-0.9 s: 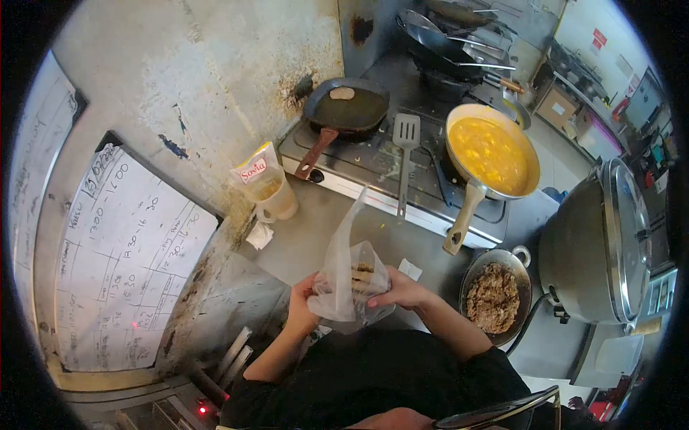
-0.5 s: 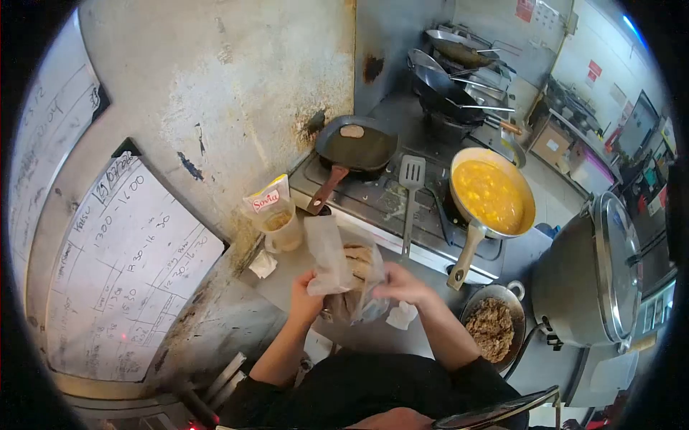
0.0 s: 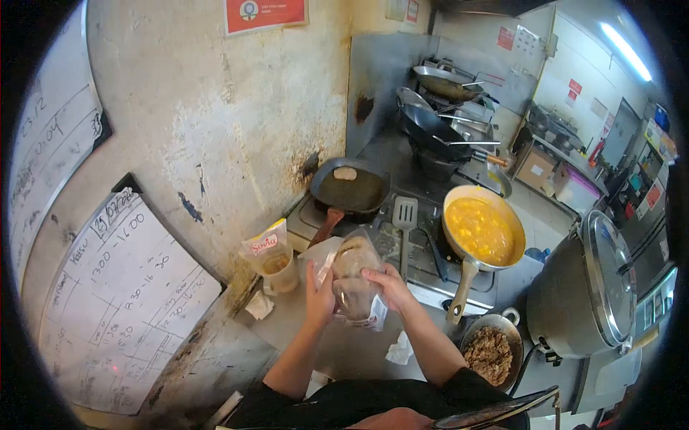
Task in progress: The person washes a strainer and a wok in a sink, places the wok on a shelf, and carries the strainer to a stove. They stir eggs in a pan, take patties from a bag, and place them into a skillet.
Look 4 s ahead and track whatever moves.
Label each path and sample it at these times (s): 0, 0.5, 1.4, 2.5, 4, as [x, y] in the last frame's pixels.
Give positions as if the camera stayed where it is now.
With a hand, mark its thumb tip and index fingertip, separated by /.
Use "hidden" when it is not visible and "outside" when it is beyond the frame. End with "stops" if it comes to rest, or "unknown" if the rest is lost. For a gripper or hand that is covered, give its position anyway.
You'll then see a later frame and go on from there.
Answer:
clear plastic patty bag: [354, 282] [362, 261] [370, 214] [315, 326] [312, 327]
grey slotted spatula: [405, 229] [405, 229] hidden [402, 225] [378, 186]
stack of round patties: [353, 258] [366, 236] [367, 200] [344, 191] [353, 179]
left hand: [333, 272]/[321, 265] [341, 242]/[334, 228] [359, 197]/[353, 197] [282, 323]/[284, 331] [283, 326]/[285, 327]
right hand: [363, 276]/[358, 266] [378, 245]/[365, 244] [377, 193]/[380, 198] [406, 263]/[413, 241] [388, 218]/[388, 197]

